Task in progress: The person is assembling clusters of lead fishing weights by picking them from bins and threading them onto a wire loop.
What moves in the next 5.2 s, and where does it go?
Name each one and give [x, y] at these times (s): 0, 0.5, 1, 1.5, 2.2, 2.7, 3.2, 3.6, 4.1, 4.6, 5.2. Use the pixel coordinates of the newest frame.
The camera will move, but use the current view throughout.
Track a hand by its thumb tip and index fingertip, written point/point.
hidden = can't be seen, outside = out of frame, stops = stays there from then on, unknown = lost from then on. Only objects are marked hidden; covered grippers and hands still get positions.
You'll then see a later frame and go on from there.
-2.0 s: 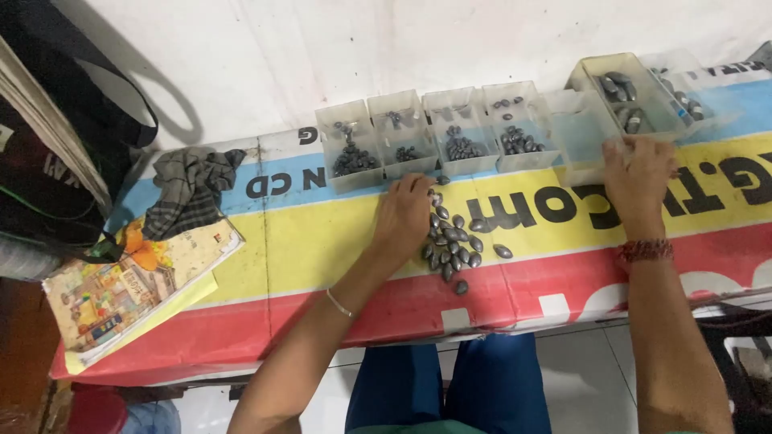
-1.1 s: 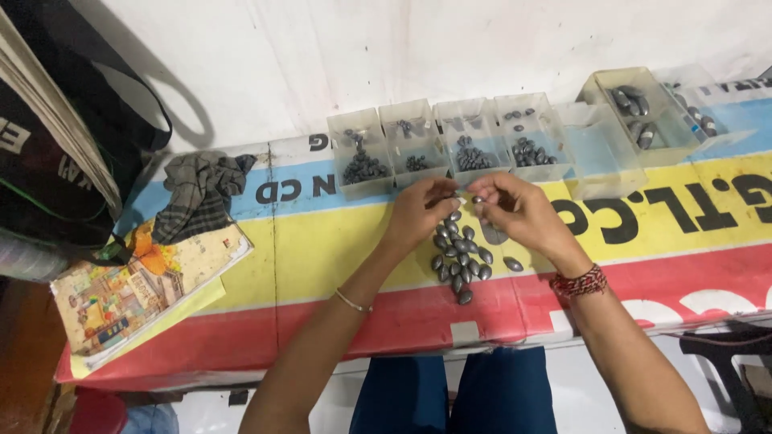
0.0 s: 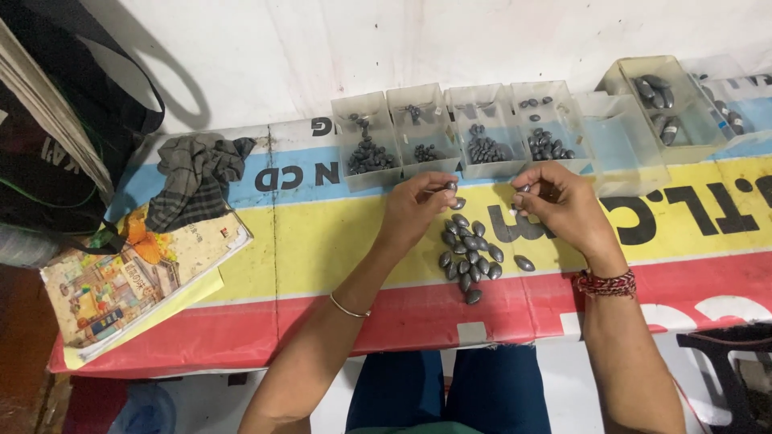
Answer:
oval lead weight: [525, 189] [500, 199] [501, 202] [514, 203] [620, 167] [603, 144] stops
oval lead weight: [451, 186] [477, 198] [480, 200] [479, 206] hidden hidden [467, 188] [472, 188] [472, 195] [475, 194] [620, 158]
oval lead weight: [457, 203] [457, 203] [457, 203] [457, 203] [457, 203] [457, 206] [483, 185] [488, 191] [488, 193] [481, 191] [612, 152]
left hand: [454, 193]/[454, 178] [479, 204]/[480, 182] [478, 207]/[479, 186] [471, 210]/[472, 180] [447, 194]/[447, 177] [441, 204]/[444, 191] [466, 194]/[470, 177] [474, 195]/[473, 178] [474, 202]/[472, 186] [471, 201]/[472, 181] [461, 217]/[473, 213]
right hand: [520, 201]/[516, 180] [486, 219]/[490, 193] [487, 220]/[493, 197] [480, 222]/[476, 198] [624, 167]/[620, 164] [464, 210]/[452, 208] [486, 199]/[482, 174] [489, 205]/[491, 181] [488, 205]/[489, 182] [478, 205]/[474, 181] [612, 156]/[609, 149]

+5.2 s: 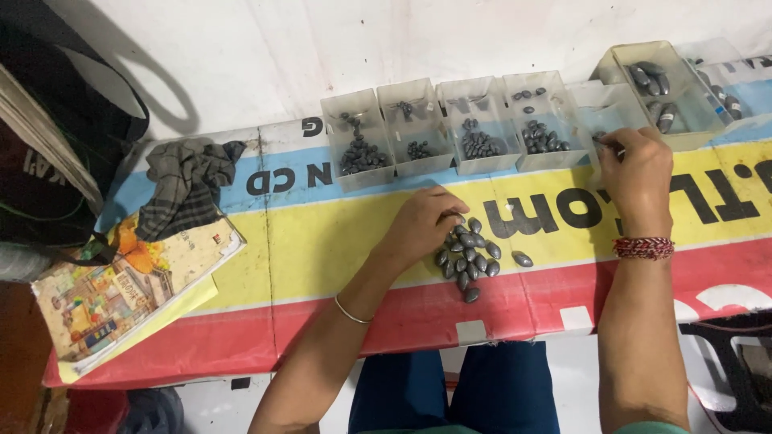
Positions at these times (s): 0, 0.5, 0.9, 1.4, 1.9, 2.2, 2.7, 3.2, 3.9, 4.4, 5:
oval lead weight: hidden [454, 222] [459, 195] [466, 194] [468, 196] [463, 194] [530, 162] [628, 150] hidden hidden hidden
oval lead weight: [475, 225] [472, 226] [474, 204] [481, 196] [484, 196] [476, 194] [539, 159] [634, 148] hidden hidden hidden
oval lead weight: hidden hidden hidden hidden hidden hidden hidden hidden [448, 224] [456, 223] [458, 199]
oval lead weight: hidden hidden hidden hidden hidden hidden hidden hidden hidden [463, 237] [471, 203]
left hand: [455, 216]/[467, 211] [455, 222]/[459, 216] [459, 199]/[460, 186] [466, 200]/[463, 183] [467, 201]/[464, 186] [463, 200]/[457, 186] [473, 198]/[479, 183] [444, 225]/[453, 218] [449, 226]/[448, 215] [456, 227]/[452, 218] [460, 206]/[460, 187]
right hand: [607, 148]/[604, 140] [490, 232]/[467, 224] [480, 218]/[471, 202] [488, 209]/[480, 186] [487, 208]/[479, 187] [475, 210]/[473, 187] [522, 162]/[523, 144] [619, 150]/[629, 142] [462, 229]/[455, 221] [462, 238]/[470, 231] [481, 208]/[472, 192]

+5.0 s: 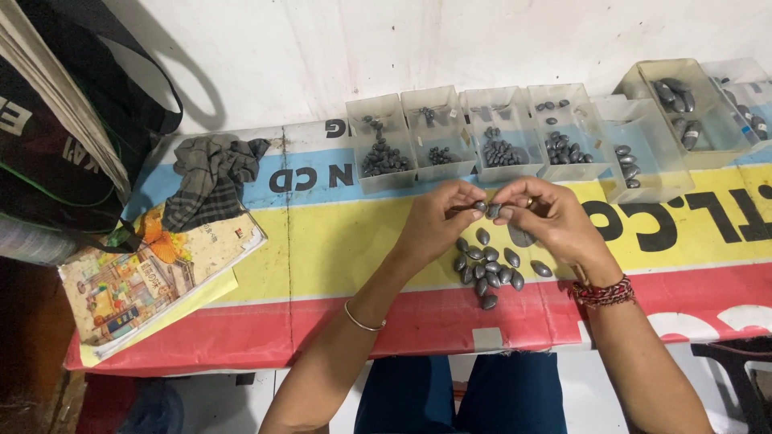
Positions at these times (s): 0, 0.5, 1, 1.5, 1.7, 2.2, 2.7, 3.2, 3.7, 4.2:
oval lead weight: [480, 206] [487, 206] [490, 204] [488, 204] [488, 206] [501, 204] [656, 169] hidden hidden hidden
oval lead weight: [493, 211] [499, 210] [503, 203] [501, 202] [501, 203] [514, 203] [664, 168] hidden hidden hidden
left hand: [482, 214]/[482, 194] [488, 215]/[485, 194] [492, 214]/[488, 193] [491, 212]/[486, 193] [491, 213]/[487, 194] [480, 208]/[487, 182] [467, 219]/[482, 216] [473, 230]/[485, 223] [477, 225]/[474, 216] [460, 248]/[470, 242]
right hand: [503, 216]/[495, 200] [503, 219]/[501, 201] [516, 201]/[509, 190] [506, 212]/[502, 190] [505, 213]/[502, 192] [496, 214]/[495, 194] [657, 174]/[651, 159] [623, 160]/[623, 165] [483, 239]/[481, 220] [493, 244]/[484, 229]

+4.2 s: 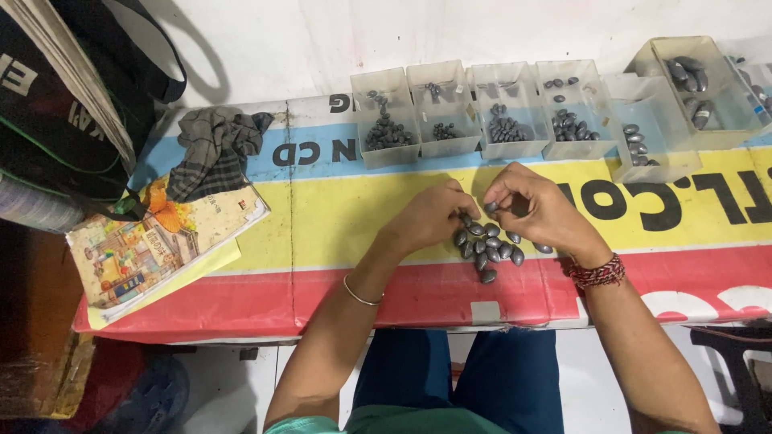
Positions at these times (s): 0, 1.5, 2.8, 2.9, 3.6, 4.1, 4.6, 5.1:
oval lead weight: [491, 207] [505, 183] [629, 131] [672, 124] hidden hidden hidden hidden
oval lead weight: [466, 218] [490, 184] [617, 133] [658, 121] hidden hidden hidden hidden
oval lead weight: hidden hidden hidden [475, 224] [470, 224] [485, 174] [490, 176] [493, 180]
oval lead weight: hidden hidden hidden [491, 228] [488, 230] [497, 177] [503, 180] [507, 182]
left hand: [462, 223]/[472, 218] [483, 181]/[489, 169] [486, 189]/[486, 186] [483, 199]/[484, 193] [473, 228]/[472, 219] [480, 177]/[482, 164] [482, 177]/[491, 163] [493, 187]/[492, 167]
right hand: [495, 218]/[486, 203] [512, 190]/[503, 169] [615, 132]/[612, 127] [660, 123]/[660, 117] [501, 231]/[483, 225] [498, 194]/[500, 168] [499, 195]/[501, 169] [503, 196]/[509, 171]

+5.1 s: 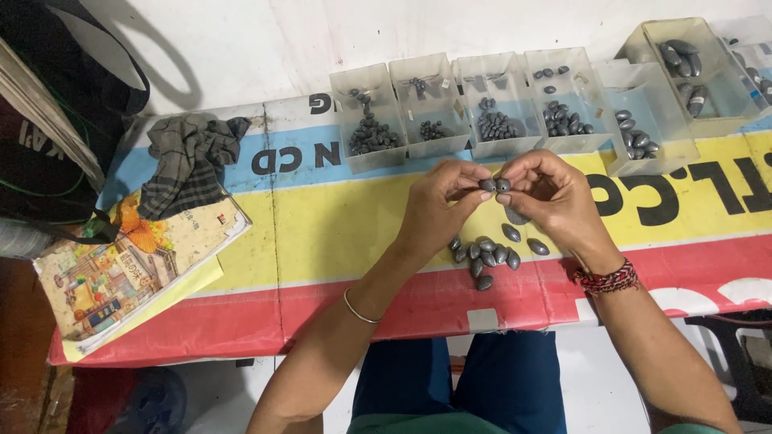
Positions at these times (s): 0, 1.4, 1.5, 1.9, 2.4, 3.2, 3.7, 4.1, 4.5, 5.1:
oval lead weight: [487, 184] [496, 195] [498, 196] [502, 200] [508, 205] [483, 186] [497, 196] [500, 199] [633, 139] hidden
oval lead weight: [502, 186] [506, 185] [511, 190] [554, 211] [516, 201] [520, 190] [513, 196] [515, 199] [643, 142] hidden
left hand: [487, 192]/[486, 171] [492, 196]/[497, 187] [494, 203]/[494, 191] [515, 233]/[521, 223] [508, 211]/[510, 196] [485, 193]/[485, 171] [496, 199]/[500, 178] [490, 206]/[492, 172] [501, 212]/[517, 188] [511, 230]/[520, 228]
right hand: [498, 201]/[504, 174] [510, 197]/[512, 179] [515, 202]/[514, 184] [558, 218]/[552, 206] [512, 218]/[516, 199] [515, 203]/[507, 179] [501, 208]/[505, 181] [500, 213]/[507, 190] [639, 140]/[638, 132] [553, 241]/[546, 232]

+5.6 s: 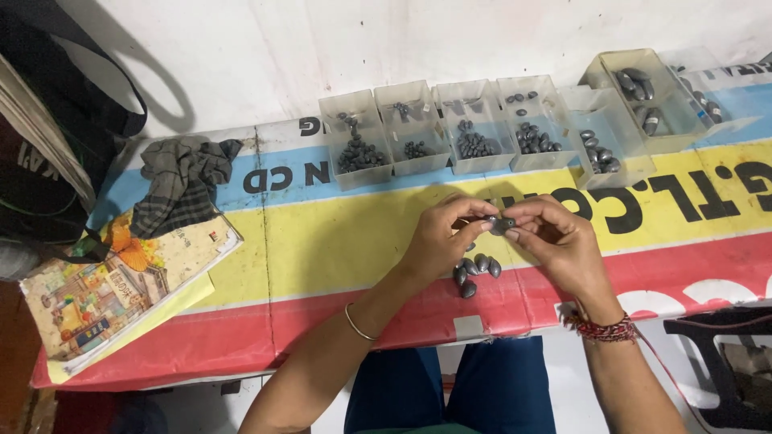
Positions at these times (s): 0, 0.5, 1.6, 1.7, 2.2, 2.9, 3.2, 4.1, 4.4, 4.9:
oval lead weight: [492, 222] [492, 218] [499, 217] [540, 195] hidden hidden hidden hidden hidden hidden
oval lead weight: [505, 224] [505, 219] [509, 216] [549, 195] hidden hidden hidden hidden hidden hidden
oval lead weight: hidden hidden [470, 245] [470, 245] [469, 243] [470, 213] [474, 216] [485, 218] stops
left hand: [490, 222]/[493, 207] [493, 222]/[493, 205] [486, 216]/[494, 206] [483, 216]/[489, 208] [471, 243]/[473, 245] [471, 217]/[473, 205] [473, 221]/[476, 205] [486, 225]/[485, 207] stops
right hand: [505, 236]/[505, 211] [502, 230]/[507, 207] [499, 230]/[497, 208] [539, 204]/[540, 188] [584, 173]/[580, 167] [486, 234]/[483, 218] [482, 235]/[480, 212] [498, 229]/[497, 207] [503, 229]/[497, 209] [496, 232]/[493, 209]

